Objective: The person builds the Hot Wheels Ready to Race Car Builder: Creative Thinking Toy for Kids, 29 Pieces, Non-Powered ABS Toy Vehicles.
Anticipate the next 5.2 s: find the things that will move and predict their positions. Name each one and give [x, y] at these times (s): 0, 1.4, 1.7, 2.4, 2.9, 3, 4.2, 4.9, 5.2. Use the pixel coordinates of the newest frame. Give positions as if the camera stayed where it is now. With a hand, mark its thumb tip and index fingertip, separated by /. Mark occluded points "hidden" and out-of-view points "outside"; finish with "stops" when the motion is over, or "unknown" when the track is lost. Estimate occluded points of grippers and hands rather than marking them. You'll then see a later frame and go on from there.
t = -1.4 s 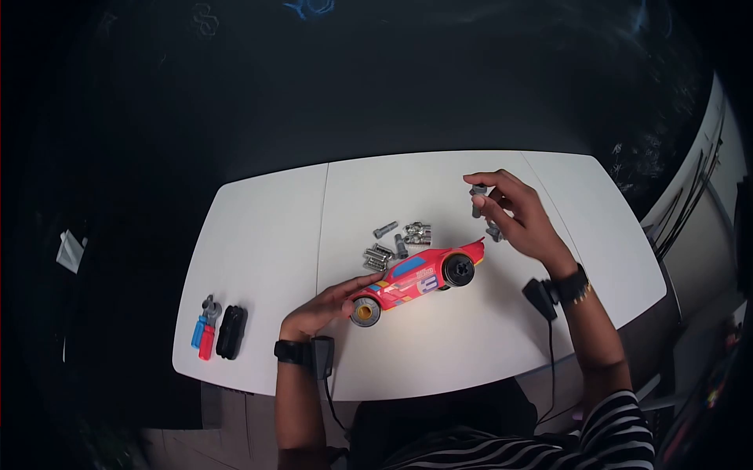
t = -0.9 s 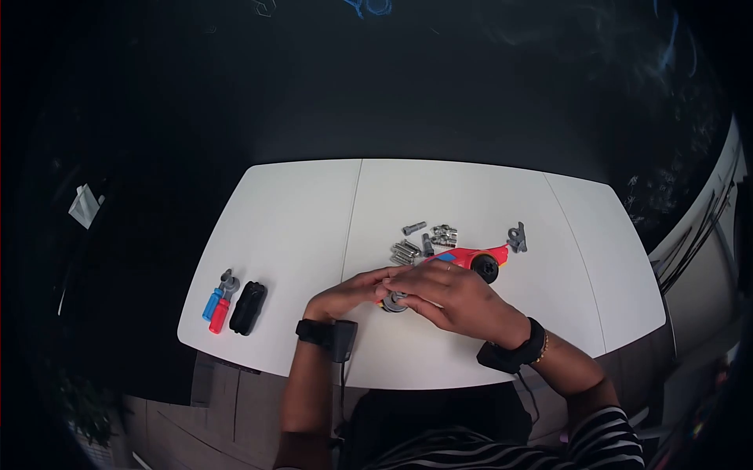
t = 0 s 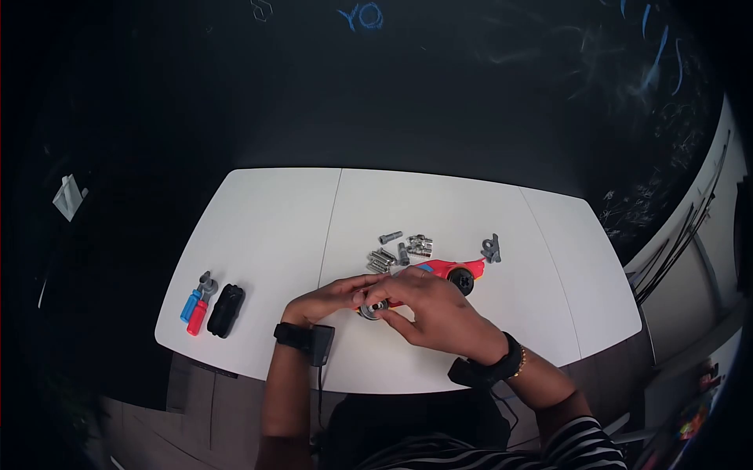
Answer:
red and yellow toy car: [426, 274] [423, 277] [425, 278] [427, 279] [418, 281] [419, 281] [400, 305] stops
short gray wide-head bolt: [374, 309] [373, 306] [374, 308] [374, 304] [370, 298] [375, 294] [452, 342] [440, 334] [441, 335]
gray plastic exhaust bracket: [494, 247] [494, 247] [494, 247] [494, 247] [494, 247] [494, 247] [494, 247] [499, 247] [514, 257]
left hand: [365, 296]/[384, 271] [365, 297]/[381, 278] [370, 302]/[383, 279] [365, 300]/[382, 276] [364, 284]/[387, 273] [369, 277]/[389, 273] [340, 284]/[354, 268] [330, 285]/[351, 269] [330, 287]/[350, 270]
right hand: [376, 313]/[375, 299] [374, 313]/[372, 291] [374, 317]/[371, 292] [374, 314]/[383, 275] [409, 321]/[409, 316] [414, 324]/[413, 326] [424, 337]/[407, 276] [495, 241]/[505, 237] [519, 256]/[527, 249]

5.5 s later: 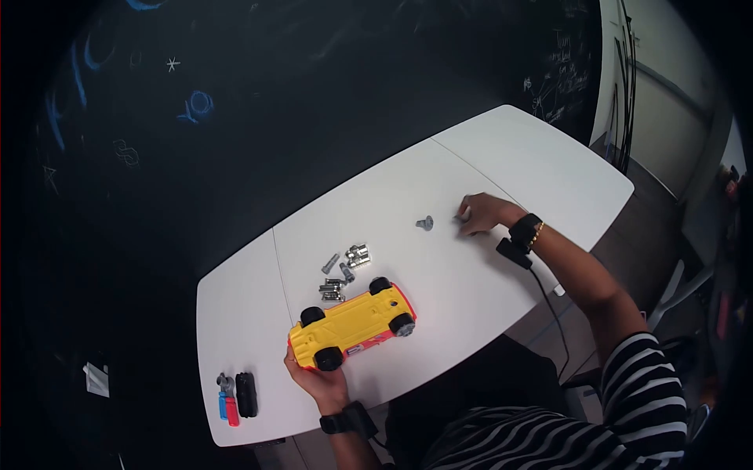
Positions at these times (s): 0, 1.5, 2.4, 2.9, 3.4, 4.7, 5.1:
gray plastic exhaust bracket: [461, 217] [401, 299] [411, 308] [413, 311] [413, 310] [414, 312] [412, 306]
short gray wide-head bolt: [425, 222] [410, 247] [397, 301] stops
right hand: [466, 233]/[468, 217] [412, 252]/[404, 235] [394, 304]/[387, 297] [388, 299]/[380, 287] [390, 286]/[384, 274] [399, 300]/[377, 285] [396, 292]/[386, 265]

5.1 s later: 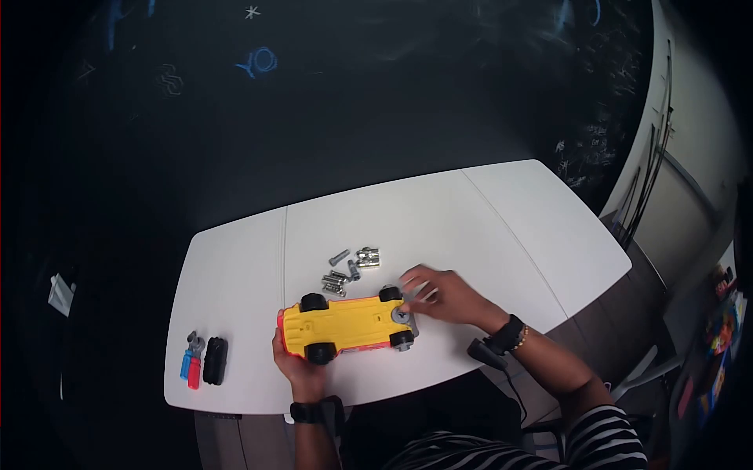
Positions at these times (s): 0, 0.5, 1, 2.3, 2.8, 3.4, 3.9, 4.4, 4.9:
red and yellow toy car: [348, 324] [372, 312] [383, 320] stops
short gray wide-head bolt: [404, 347] [439, 280] hidden hidden hidden hidden hidden hidden hidden
gray plastic exhaust bracket: [411, 322] [447, 317] hidden hidden hidden hidden hidden hidden hidden
short gray wide-head bolt: [401, 314] [435, 319] hidden hidden hidden hidden hidden hidden hidden
chrome ribbed engine piece: [335, 282] [335, 282] [335, 282] [335, 282] [326, 289] [425, 307] [423, 307] [423, 309] [426, 300]
left hand: [277, 325]/[290, 305] [288, 294]/[310, 276] [325, 316]/[311, 286] [294, 316]/[286, 301] [282, 317]/[278, 307] [309, 319]/[301, 306] [314, 320]/[305, 307] [314, 318]/[305, 306] [324, 312]/[317, 296]
right hand: [407, 307]/[403, 279] [423, 310]/[416, 282] [438, 326]/[426, 326] [345, 275]/[351, 262] [329, 287]/[333, 275] [434, 310]/[432, 297] [430, 304]/[427, 296] [431, 306]/[427, 299] [433, 299]/[429, 288]

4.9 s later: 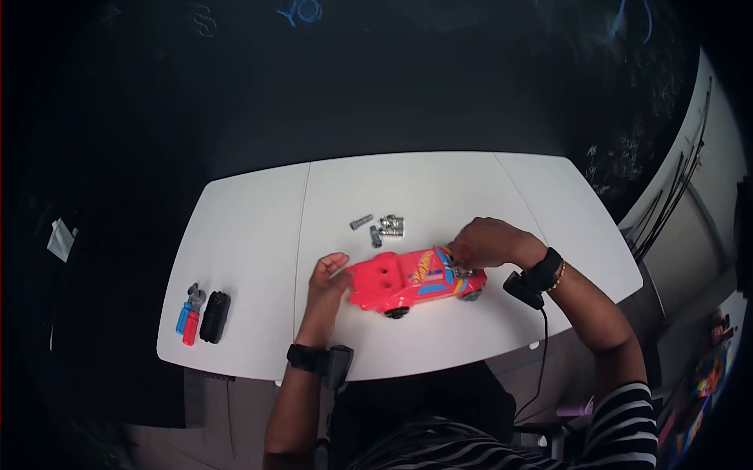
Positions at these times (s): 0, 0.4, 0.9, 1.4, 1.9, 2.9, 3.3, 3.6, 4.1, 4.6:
chrome twin engine block: [392, 226] [392, 226] [398, 223] [392, 274] stops
long gray plastic screw: [375, 236] [375, 236] [375, 236] [375, 236] [375, 236] [383, 233] [399, 256] [395, 258] stops
left hand: [349, 269]/[342, 253] [319, 220]/[321, 213] [322, 223]/[327, 219] [363, 240]/[362, 234] [374, 263]/[370, 237] [332, 235]/[331, 221] [349, 249]/[351, 226] [348, 250]/[350, 226] [361, 256]/[359, 228] [360, 256]/[359, 228]
right hand: [466, 265]/[462, 255] [399, 227]/[391, 194] [405, 235]/[396, 215] [398, 282]/[383, 264] [398, 285]/[390, 262] [388, 233]/[380, 227] [402, 259]/[388, 252] [399, 259]/[383, 252] [389, 261]/[398, 250] [382, 260]/[388, 250]

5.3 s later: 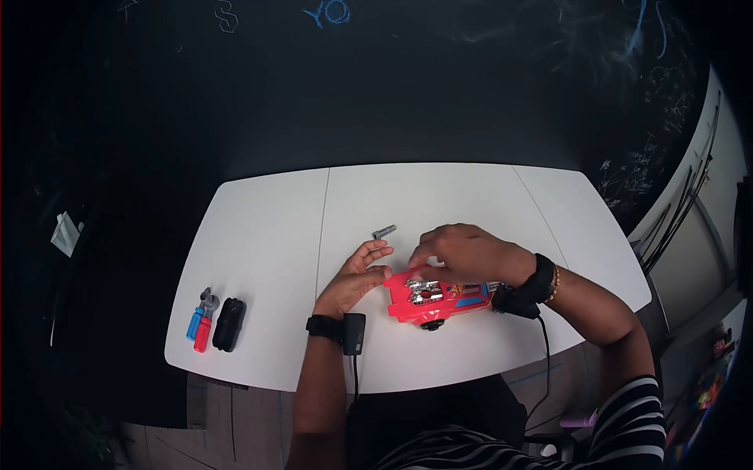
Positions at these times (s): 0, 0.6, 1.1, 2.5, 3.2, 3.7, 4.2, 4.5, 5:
long gray plastic screw: [384, 231] [384, 231] [384, 231] [384, 231] [395, 237] [429, 282] [427, 283] stops
left hand: [386, 273]/[386, 241] [386, 271]/[385, 241] [387, 268]/[385, 240] [373, 250]/[367, 232] [353, 237]/[353, 235] [395, 267]/[387, 252] stops
right hand: [427, 271]/[434, 265] [426, 281]/[427, 270] [428, 279]/[426, 268] [417, 256]/[409, 232] [401, 244]/[400, 234] [430, 288]/[431, 277] [419, 275]/[441, 260] [419, 289]/[426, 276] [438, 281]/[446, 273]

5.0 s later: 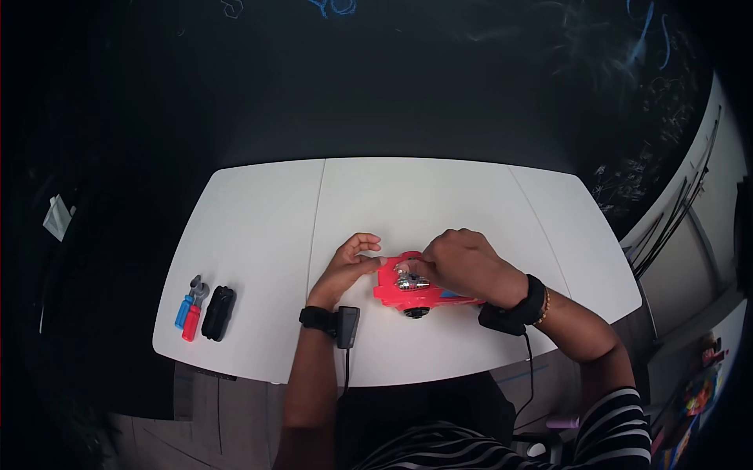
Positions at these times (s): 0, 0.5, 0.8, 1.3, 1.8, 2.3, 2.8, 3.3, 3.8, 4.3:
red and yellow toy car: [437, 290] [437, 290] [437, 290] [437, 290] [437, 290] [445, 278] [434, 271] stops
left hand: [386, 258]/[379, 239] [387, 259]/[379, 239] [386, 259]/[380, 240] [385, 257]/[379, 240] [382, 259]/[376, 239] [387, 270]/[367, 260] [360, 265]/[352, 254] [263, 324]/[272, 334] [263, 329]/[272, 335] [262, 330]/[271, 336]
right hand: [428, 274]/[436, 266] [422, 276]/[426, 268] [410, 280]/[424, 271] [419, 267]/[436, 266] [426, 285]/[420, 266] [513, 261]/[508, 257] [526, 265]/[525, 256] [574, 315]/[566, 327] [564, 316]/[561, 327] [560, 314]/[559, 328]

